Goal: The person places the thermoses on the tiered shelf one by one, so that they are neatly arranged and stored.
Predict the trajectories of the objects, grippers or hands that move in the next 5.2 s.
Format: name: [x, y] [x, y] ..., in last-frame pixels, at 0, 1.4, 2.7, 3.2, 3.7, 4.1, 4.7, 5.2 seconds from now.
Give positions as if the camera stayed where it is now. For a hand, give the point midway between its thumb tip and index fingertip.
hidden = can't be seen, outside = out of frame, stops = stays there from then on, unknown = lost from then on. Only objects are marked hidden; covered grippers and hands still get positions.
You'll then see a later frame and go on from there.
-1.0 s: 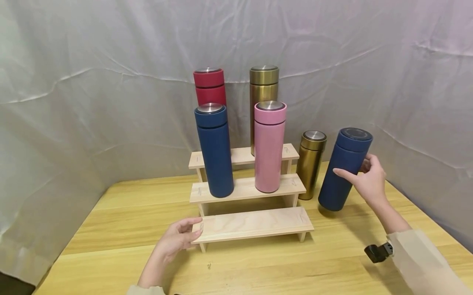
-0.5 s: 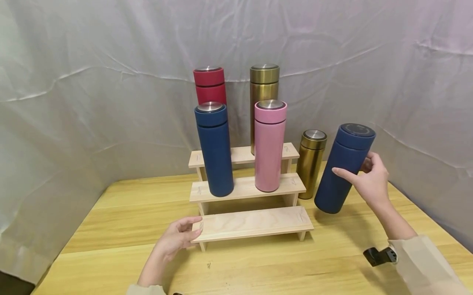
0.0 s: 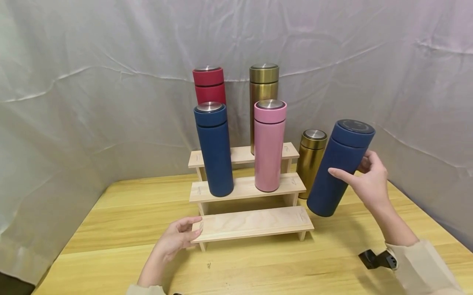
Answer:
dark blue thermos with black top: [339, 169] [292, 172] [231, 184] [219, 190] [216, 192] stops
right hand: [343, 159] [298, 161] [232, 177] [220, 184] [216, 185] [216, 184] [221, 184] [236, 188]

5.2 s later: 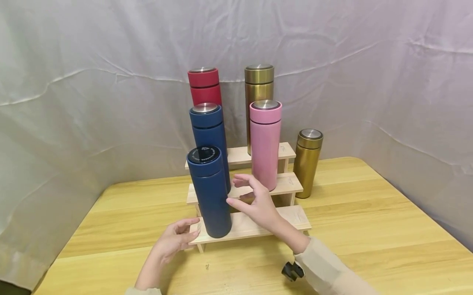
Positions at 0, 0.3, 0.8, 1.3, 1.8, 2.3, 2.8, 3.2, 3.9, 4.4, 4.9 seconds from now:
right hand: [233, 189] [244, 189] [265, 188] [284, 186] [300, 182] [309, 175] [315, 167] [317, 161] [314, 156] [310, 158] [311, 160]

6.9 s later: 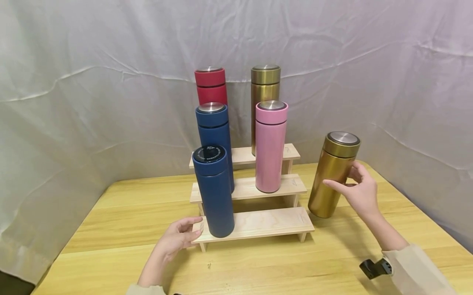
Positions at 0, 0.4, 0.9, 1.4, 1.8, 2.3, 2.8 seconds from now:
gold thermos with silver top: [333, 175] [332, 174] [326, 175] [307, 176] [293, 179] [279, 187] [279, 187]
right hand: [338, 173] [336, 172] [328, 172] [310, 173] [296, 178] [281, 186] [280, 186]

